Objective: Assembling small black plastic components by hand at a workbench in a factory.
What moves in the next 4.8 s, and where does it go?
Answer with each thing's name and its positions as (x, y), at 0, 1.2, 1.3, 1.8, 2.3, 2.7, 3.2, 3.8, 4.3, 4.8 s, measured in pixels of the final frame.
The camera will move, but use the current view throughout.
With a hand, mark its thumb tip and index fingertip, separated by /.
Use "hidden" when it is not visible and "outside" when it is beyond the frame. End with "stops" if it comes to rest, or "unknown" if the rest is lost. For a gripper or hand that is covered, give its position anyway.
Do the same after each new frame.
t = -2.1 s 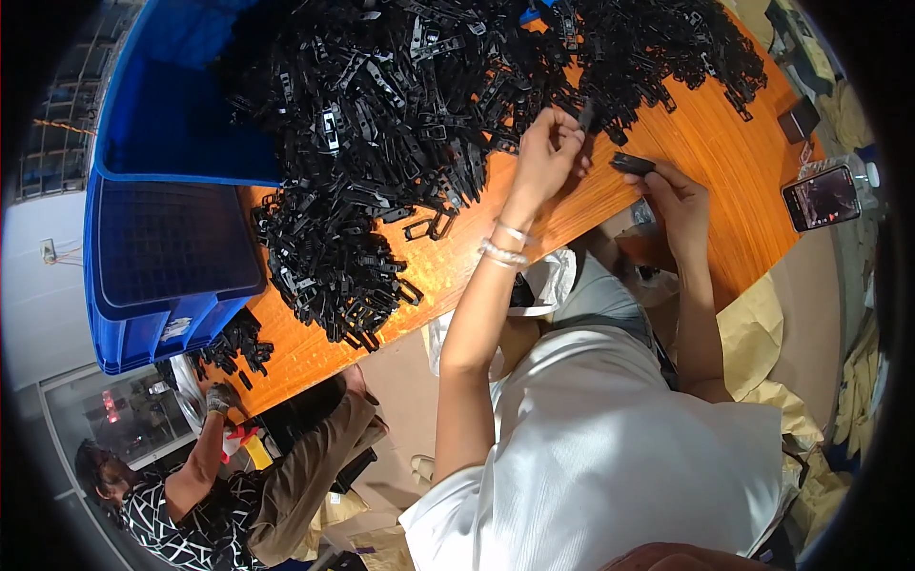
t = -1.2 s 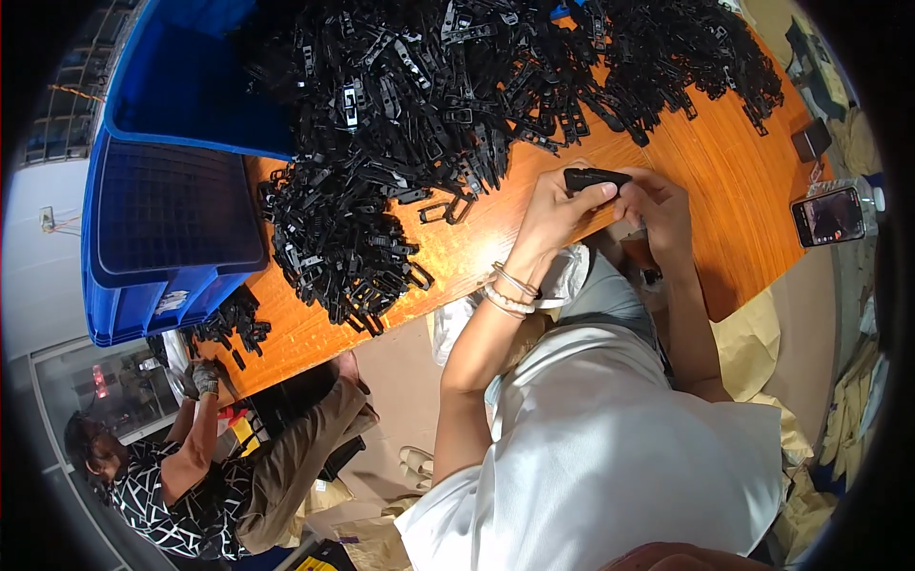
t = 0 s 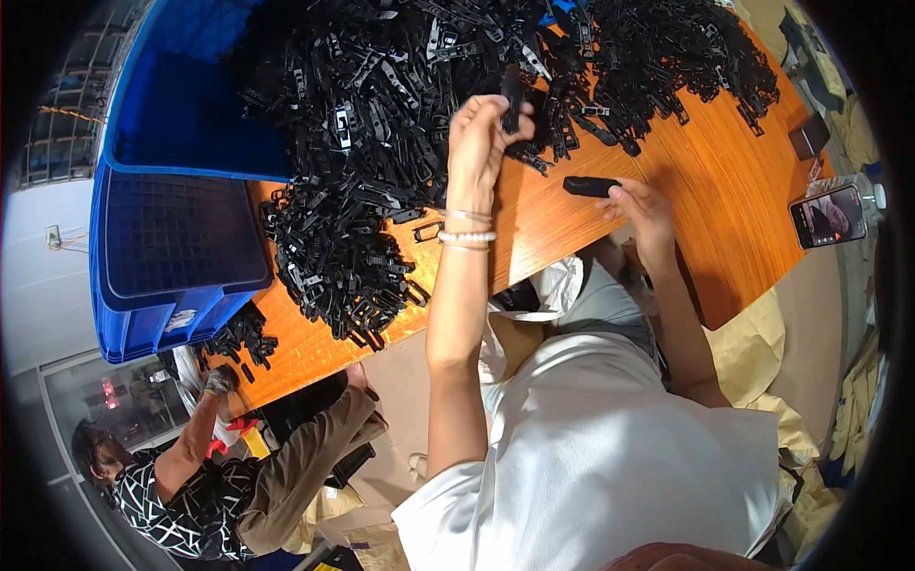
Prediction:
black plastic clip assembly: (590, 186) (547, 278) (530, 294) hidden hidden hidden hidden hidden hidden hidden
black plastic clip frame: hidden hidden hidden (460, 228) (501, 235) (505, 237) (508, 229) (523, 224) (565, 208) (643, 167)
black plastic clip insert: hidden hidden hidden hidden hidden hidden (590, 100) (529, 219) hidden hidden
left hand: (506, 100)/(510, 97) (493, 238)/(486, 229) (464, 232)/(458, 225) (469, 239)/(462, 239) (500, 242)/(498, 219) (501, 237)/(504, 220) (503, 228)/(510, 208) (533, 237)/(521, 208) (549, 210)/(550, 189) (591, 157)/(589, 146)
right hand: (613, 192)/(605, 184) (564, 266)/(551, 256) (552, 281)/(539, 272) (617, 117)/(618, 108) (600, 112)/(601, 104) (598, 98)/(603, 91) (599, 110)/(599, 94) (546, 232)/(540, 222) (588, 215)/(585, 201) (660, 172)/(656, 163)

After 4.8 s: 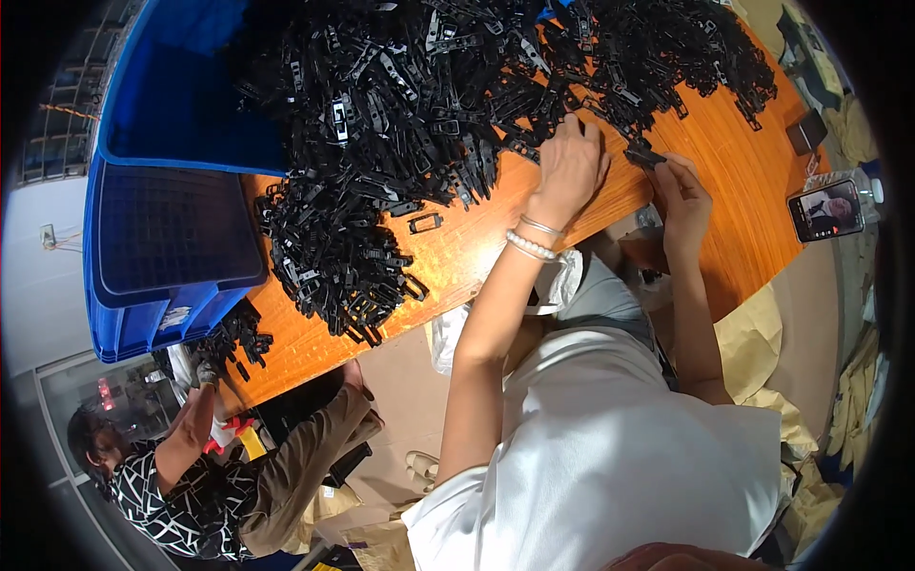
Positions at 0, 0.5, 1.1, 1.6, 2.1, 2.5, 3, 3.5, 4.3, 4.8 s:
black plastic clip frame: (643, 158) (602, 175) (580, 178) (601, 160) (583, 183) (601, 182) (574, 195) (554, 234) hidden hidden
black plastic slotted strip: hidden (596, 164) (580, 173) hidden hidden hidden hidden hidden hidden hidden
black plastic clip cover: hidden hidden hidden hidden (547, 14) (562, 128) (565, 175) (547, 228) hidden hidden
black plastic clip frame: (425, 223) (425, 223) (425, 223) (425, 223) (425, 223) (425, 223) (425, 223) (425, 223) (458, 229) (506, 223)
left hand: (591, 149)/(589, 138) (574, 157)/(585, 173) (593, 176)/(592, 187) (583, 113)/(581, 119) (546, 31)/(550, 20) (566, 107)/(570, 119) (570, 207)/(567, 170) (561, 251)/(554, 222) (464, 234)/(451, 232) (509, 234)/(501, 208)
right hand: (661, 164)/(656, 155) (625, 168)/(622, 167) (609, 176)/(608, 175) (625, 163)/(615, 165) (600, 178)/(600, 178) (620, 176)/(615, 170) (597, 194)/(595, 173) (583, 226)/(568, 210) (620, 127)/(624, 118) (610, 125)/(617, 118)

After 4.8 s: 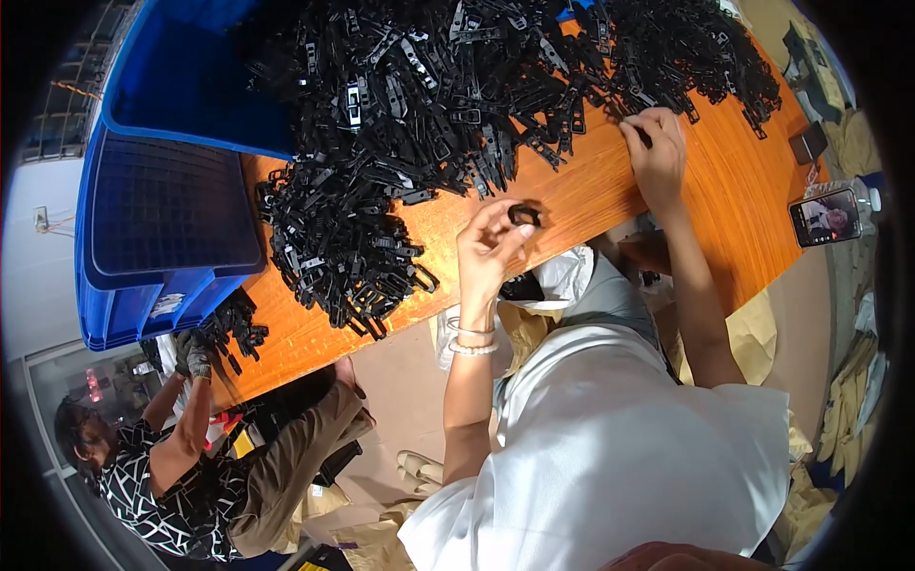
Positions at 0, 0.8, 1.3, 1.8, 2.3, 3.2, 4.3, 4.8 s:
black plastic clip frame: (523, 216) (567, 227) (572, 226) (633, 182) (637, 163) (599, 185) (589, 179) (595, 174)
black plastic clip insert: (639, 133) (569, 218) hidden hidden hidden hidden hidden hidden
black plastic slotted strip: hidden hidden hidden hidden (571, 149) (596, 180) hidden hidden
left hand: (524, 227)/(517, 201) (550, 210)/(582, 210) (552, 209)/(578, 202) (579, 152)/(575, 153) (580, 145)/(568, 143) (614, 187)/(611, 192) (560, 50)/(549, 47) (563, 121)/(560, 112)
right hand: (625, 126)/(632, 120) (607, 207)/(581, 204) (598, 213)/(583, 199) (643, 200)/(642, 188) (652, 176)/(650, 166) (622, 189)/(619, 186) (607, 181)/(603, 180) (617, 178)/(609, 178)

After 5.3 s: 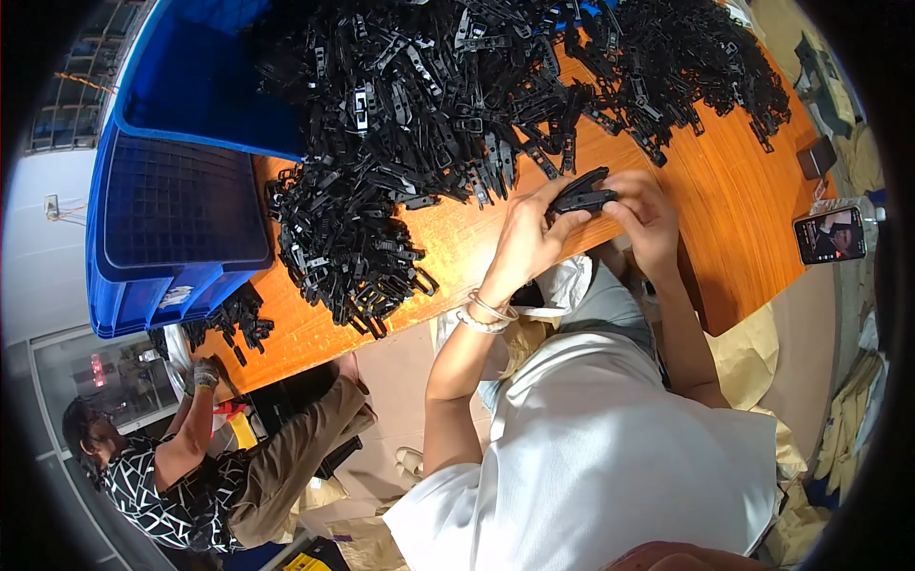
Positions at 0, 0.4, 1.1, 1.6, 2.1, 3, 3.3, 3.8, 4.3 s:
black plastic clip frame: (586, 201) (575, 217) hidden hidden hidden hidden hidden hidden hidden
black plastic clip cover: (578, 184) (570, 209) hidden hidden hidden hidden hidden hidden hidden
black plastic clip frame: hidden hidden hidden (479, 225) (486, 235) (568, 239) (583, 229) (669, 182) (633, 190)
black plastic clip insert: hidden hidden hidden hidden (644, 143) (572, 231) hidden hidden hidden
black plastic slotted strip: hidden hidden hidden hidden (615, 166) (615, 166) (615, 166) (622, 166) (626, 187)
left hand: (584, 219)/(569, 184) (572, 236)/(563, 208) (435, 213)/(428, 204) (489, 230)/(474, 238) (504, 234)/(495, 225) (549, 226)/(574, 228) (572, 211)/(581, 208) (609, 175)/(613, 165) (620, 198)/(628, 192)
right hand: (614, 200)/(610, 182) (602, 211)/(594, 188) (572, 258)/(565, 249) (660, 127)/(669, 112) (641, 138)/(636, 126) (600, 224)/(587, 224) (600, 248)/(594, 235) (688, 192)/(681, 184) (656, 194)/(648, 196)

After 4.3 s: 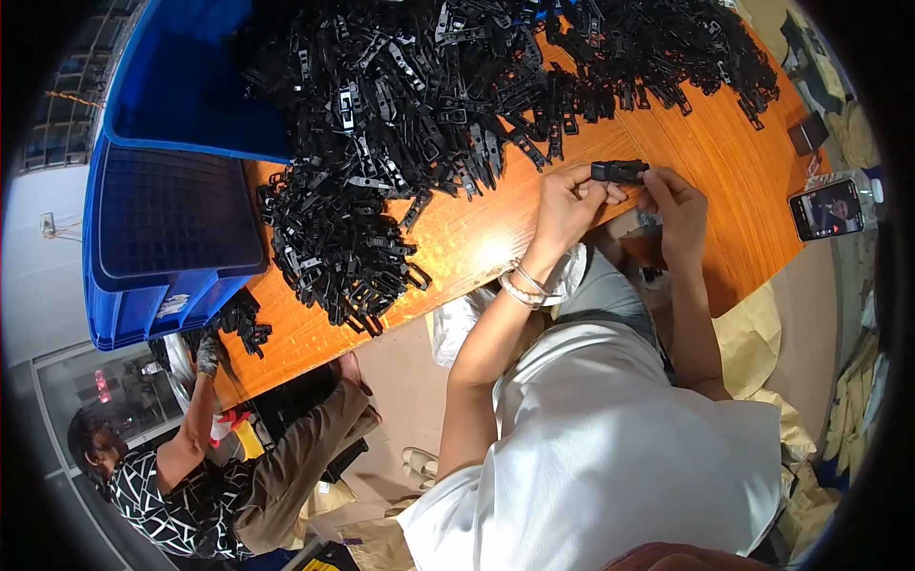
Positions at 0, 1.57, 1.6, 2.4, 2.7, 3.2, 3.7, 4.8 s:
black plastic clip frame: (623, 173) (608, 163) (612, 164) (573, 168) (568, 180) (559, 200) hidden hidden
black plastic clip cover: hidden (564, 74) (571, 88) (560, 156) (552, 162) (553, 192) hidden hidden
left hand: (610, 181)/(618, 175) (561, 66)/(550, 64) (561, 79)/(550, 70) (571, 175)/(564, 160) (571, 191)/(556, 163) (561, 217)/(552, 189) (431, 214)/(426, 208) (439, 219)/(417, 199)
right hand: (646, 175)/(639, 178) (629, 167)/(624, 155) (631, 167)/(626, 155) (597, 167)/(586, 151) (595, 181)/(584, 165) (581, 194)/(569, 166) (547, 272)/(537, 263) (597, 134)/(601, 118)

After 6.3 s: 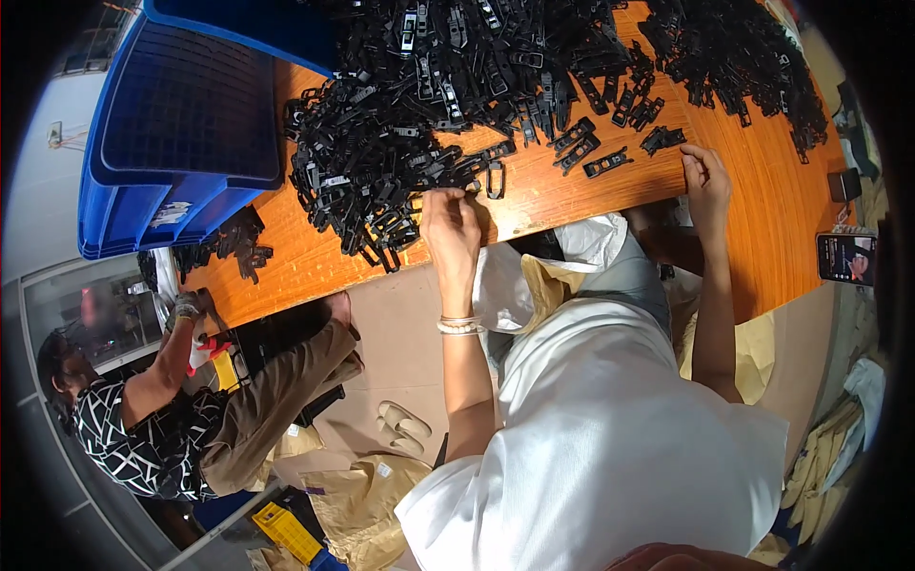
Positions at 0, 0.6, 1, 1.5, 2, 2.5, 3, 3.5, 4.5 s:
black plastic clip insert: (669, 138) (669, 138) (669, 136) (698, 126) (669, 132) (662, 135) hidden hidden hidden
black plastic clip frame: hidden hidden hidden (461, 165) (468, 146) (463, 142) (492, 139) (526, 151) (646, 167)
left hand: (462, 201)/(459, 185) (467, 196)/(463, 187) (461, 190)/(454, 172) (454, 181)/(446, 173) (475, 154)/(459, 135) (470, 149)/(454, 127) (498, 151)/(488, 126) (539, 156)/(530, 144) (556, 160)/(557, 148)
right hand: (688, 155)/(685, 146) (686, 155)/(685, 146) (679, 146)/(681, 135) (715, 126)/(711, 119) (687, 138)/(684, 134) (672, 144)/(670, 138) (671, 142)/(673, 135) (670, 138)/(674, 133) (673, 154)/(673, 145)

